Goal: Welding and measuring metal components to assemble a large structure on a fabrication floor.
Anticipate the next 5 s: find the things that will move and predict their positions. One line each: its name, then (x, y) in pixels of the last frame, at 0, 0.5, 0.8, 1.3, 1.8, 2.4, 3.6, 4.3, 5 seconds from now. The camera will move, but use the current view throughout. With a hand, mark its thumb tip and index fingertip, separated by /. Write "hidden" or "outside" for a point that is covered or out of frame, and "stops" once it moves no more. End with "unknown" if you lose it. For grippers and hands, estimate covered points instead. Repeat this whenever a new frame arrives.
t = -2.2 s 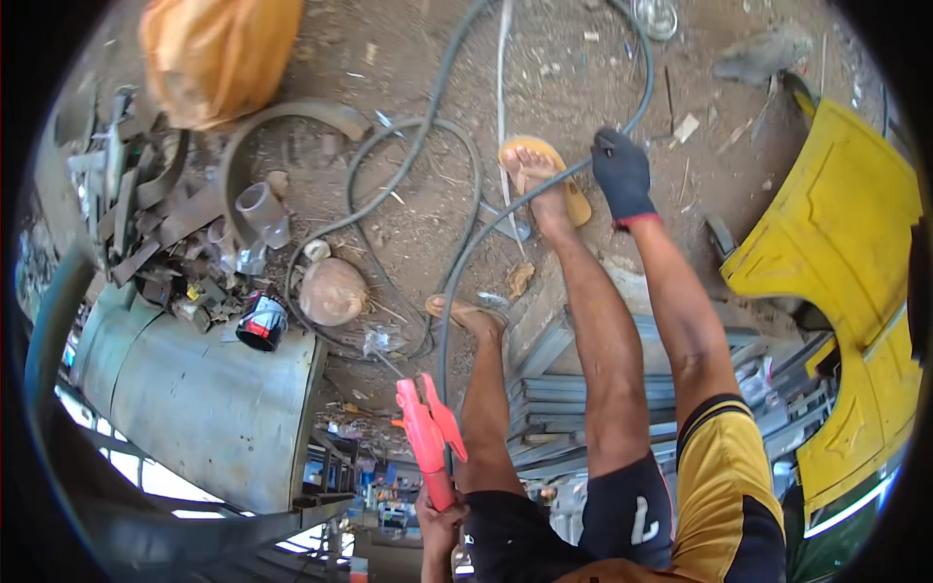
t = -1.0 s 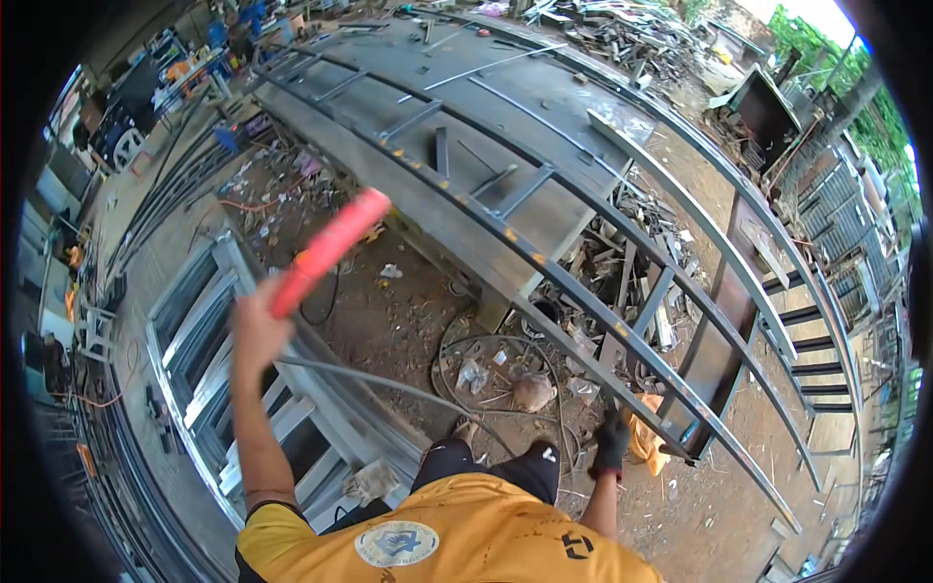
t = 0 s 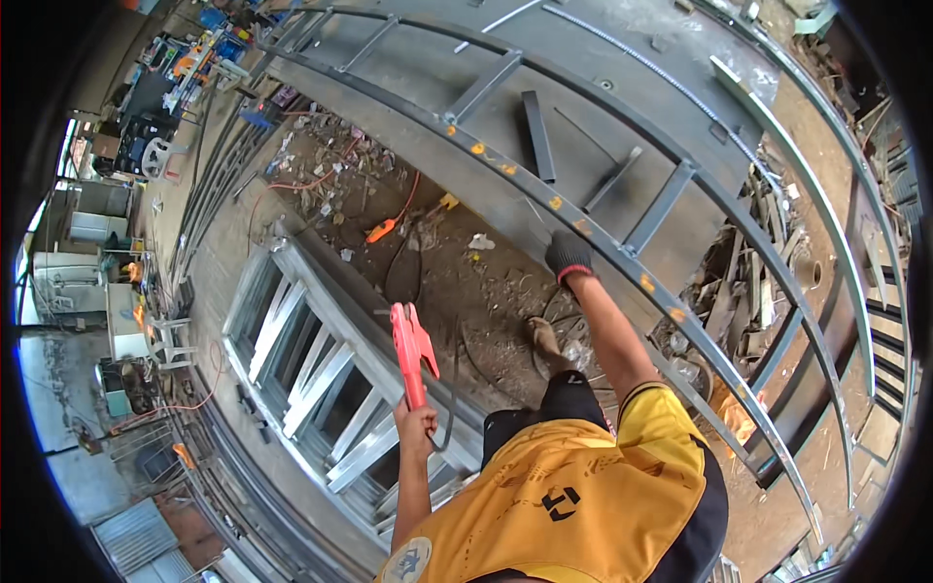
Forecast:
red electrode holder: (413, 353) (429, 334) (446, 362) (467, 367) (498, 371) (599, 409) (622, 416) (627, 420) (647, 411)
dark welding cable: (452, 401) (467, 412) (476, 418) (490, 428) (499, 453) (630, 452) (651, 457) (652, 462) (664, 457)
short square steel tube: (776, 351) (776, 351) (776, 351) (776, 351) (776, 351) (762, 345) (737, 334) (742, 343) (759, 345)
left hand: (433, 411)/(424, 391) (444, 394)/(434, 375) (456, 421)/(448, 404) (470, 414)/(466, 394) (499, 420)/(492, 397) (613, 459)/(597, 441) (637, 462)/(620, 447) (642, 464)/(625, 449) (657, 464)/(641, 446)
right hand: (550, 245)/(555, 247) (528, 280)/(535, 255) (538, 295)/(543, 265) (643, 434)/(650, 426) (716, 421)/(717, 419) (765, 349)/(765, 344) (769, 287)/(750, 291) (770, 294)/(761, 293) (767, 320)/(763, 307)

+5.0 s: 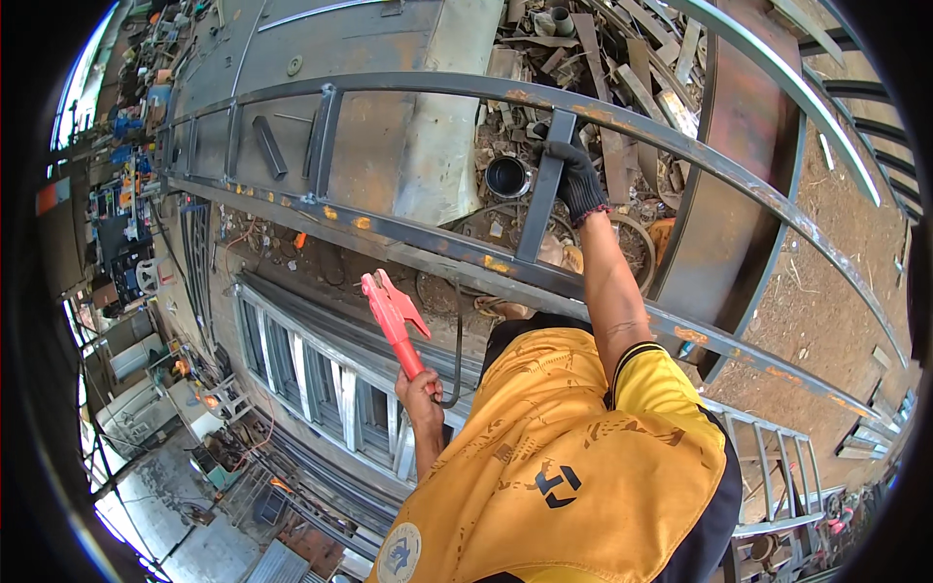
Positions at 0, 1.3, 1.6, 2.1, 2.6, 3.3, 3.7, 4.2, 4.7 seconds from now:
red electrode holder: (395, 321) (522, 236) (539, 223) (538, 218) (545, 208) (519, 155) (511, 148) (525, 150) (529, 151)
dark welding cable: (458, 361) hidden hidden hidden hidden (516, 250) (523, 257) (530, 255) (531, 257)
short square steel tube: (545, 187) (554, 157) (556, 146) (559, 138) (557, 141) (549, 180) stops
left hand: (430, 372)/(416, 355) (522, 300)/(489, 292) (539, 286)/(506, 278) (541, 276)/(509, 272) (547, 269)/(516, 269) (521, 220)/(483, 209) (516, 212)/(472, 192) (530, 208)/(487, 189) (533, 213)/(491, 192)

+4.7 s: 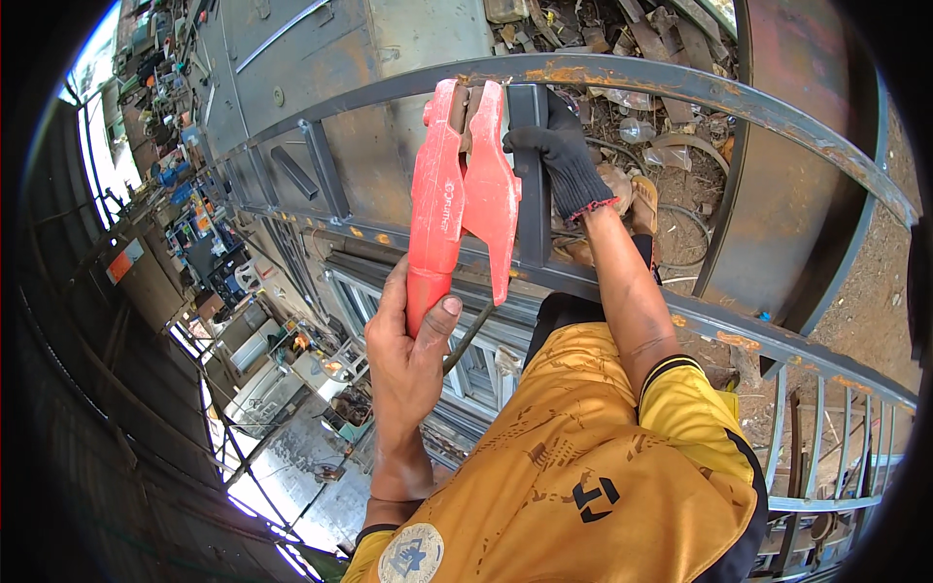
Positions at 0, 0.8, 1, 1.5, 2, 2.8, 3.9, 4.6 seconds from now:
red electrode holder: (456, 192) (457, 209) (430, 200) (422, 250) (410, 303) (415, 346) (494, 354) (521, 371)
dark welding cable: (469, 335) (470, 333) (467, 340) (469, 358) (471, 379) (468, 405) hidden hidden
short square steel tube: (532, 175) (531, 185) (528, 176) (521, 184) (521, 195) (501, 228) (503, 230) (508, 259)
left hand: (457, 293)/(428, 256) (455, 296)/(423, 262) (443, 308)/(415, 269) (438, 340)/(418, 306) (436, 374)/(418, 343) (437, 394)/(435, 374) (501, 409)/(498, 382) (537, 419)/(529, 392)
right hand: (515, 137)/(515, 107) (530, 154)/(521, 130) (515, 139)/(516, 110) (517, 135)/(519, 98) (528, 131)/(530, 105) (556, 251)/(553, 212) (565, 256)/(556, 208) (561, 256)/(547, 208)

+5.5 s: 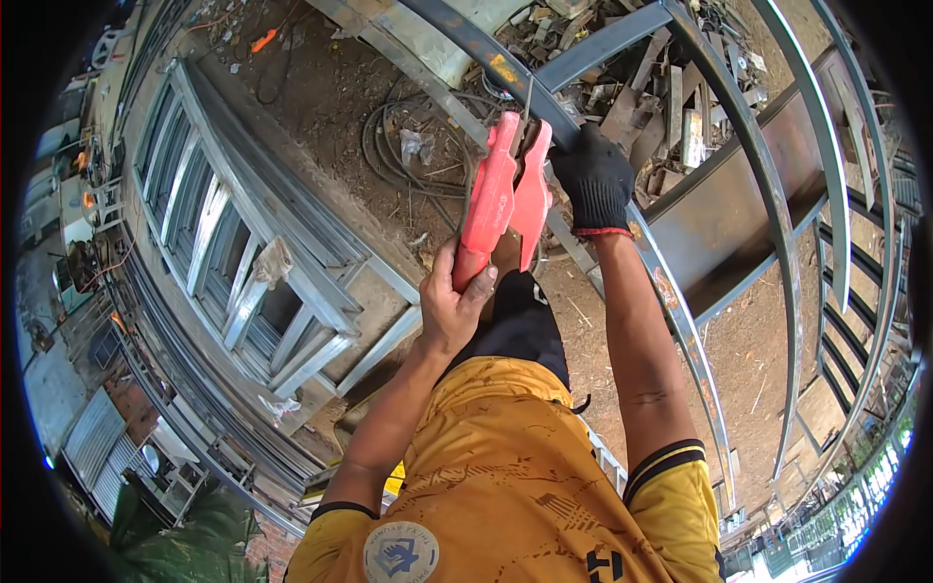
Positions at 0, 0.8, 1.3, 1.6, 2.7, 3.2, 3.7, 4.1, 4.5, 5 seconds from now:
red electrode holder: (500, 195) (506, 189) (513, 188) (516, 190) (435, 248) (438, 261) (327, 202) (363, 214) (390, 184) (398, 174)
dark welding cable: (469, 182) (473, 183) (467, 188) (466, 189) (470, 181) (459, 205) (447, 230) (437, 252) (435, 244) (445, 246)
left hand: (496, 270)/(464, 232) (500, 262)/(466, 226) (505, 263)/(470, 226) (506, 265)/(472, 230) (460, 305)/(438, 274) (457, 315)/(445, 306) (406, 307)/(391, 284) (417, 307)/(406, 291) (413, 278)/(399, 273) (416, 272)/(429, 255)
right hand: (555, 146)/(582, 143) (551, 142)/(579, 146) (570, 153)/(583, 144) (573, 155)/(584, 144) (557, 149)/(580, 145) (557, 147)/(582, 144) (554, 147)/(582, 143) (658, 217)/(666, 206) (658, 222)/(663, 212) (604, 161)/(609, 155)

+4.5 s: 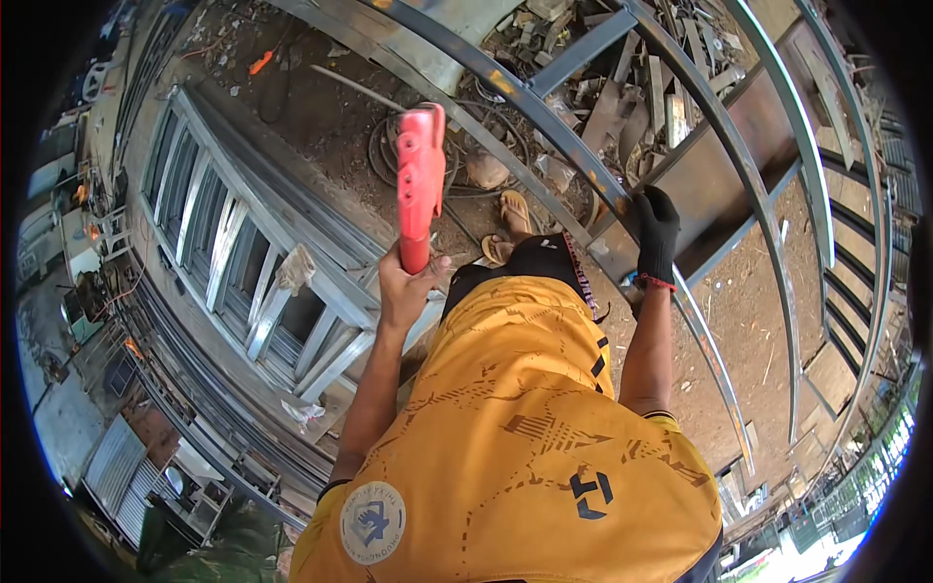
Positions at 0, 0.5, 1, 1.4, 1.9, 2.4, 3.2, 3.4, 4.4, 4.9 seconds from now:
red electrode holder: (418, 182) (429, 172) (664, 98) (704, 105) (608, 112) (592, 132) (656, 181) (641, 190) (614, 183) (612, 183)
dark welding cable: (459, 229) (471, 226) (581, 213) (652, 208) (614, 223) (611, 234) hidden hidden hidden hidden
left hand: (444, 257)/(431, 255) (451, 247)/(458, 236) (647, 198)/(632, 145) (615, 222)/(615, 195) (555, 239)/(552, 224) (546, 255)/(540, 242) (629, 251)/(639, 235) (637, 246)/(646, 222) (634, 233)/(636, 223) (628, 241)/(639, 229)
right hand: (643, 198)/(648, 190) (592, 150)/(596, 146) (639, 162)/(613, 162) (701, 130)/(679, 137) (637, 132)/(622, 158) (626, 144)/(617, 173) (632, 227)/(640, 228) (625, 236)/(638, 238) (611, 231)/(627, 229) (607, 228)/(625, 229)

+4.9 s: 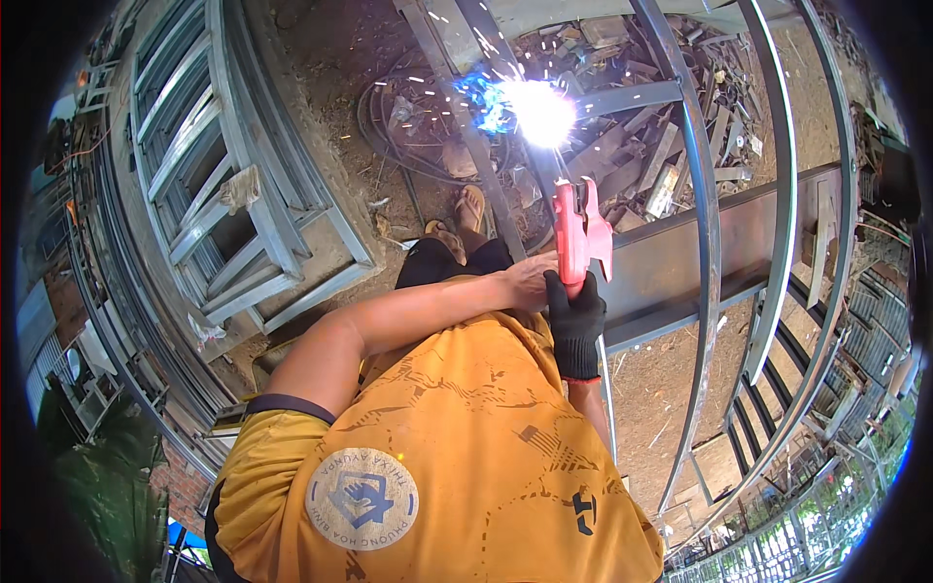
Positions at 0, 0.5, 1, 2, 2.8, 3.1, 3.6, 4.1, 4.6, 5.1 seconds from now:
red electrode holder: (577, 236) (578, 235) (686, 250) (677, 184) (673, 181) (674, 179) (677, 187) (671, 182) (669, 181) (682, 211)
dark welding cable: hidden hidden (582, 326) (565, 270) (561, 272) (559, 271) (564, 270) (561, 269) (556, 269) (565, 273)
left hand: (568, 294)/(583, 287) (571, 294)/(586, 288) (562, 297)/(568, 290) (612, 249)/(620, 232) (607, 244)/(619, 231) (604, 244)/(618, 230) (608, 245)/(622, 230) (604, 243)/(614, 230) (598, 242)/(603, 237) (582, 247)/(596, 239)
right hand: (553, 276)/(570, 284) (553, 275)/(571, 280) (638, 271)/(637, 280) (640, 200)/(636, 209) (636, 196)/(632, 208) (635, 197)/(634, 207) (640, 201)/(635, 212) (637, 198)/(639, 204) (632, 194)/(628, 206) (638, 217)/(629, 226)

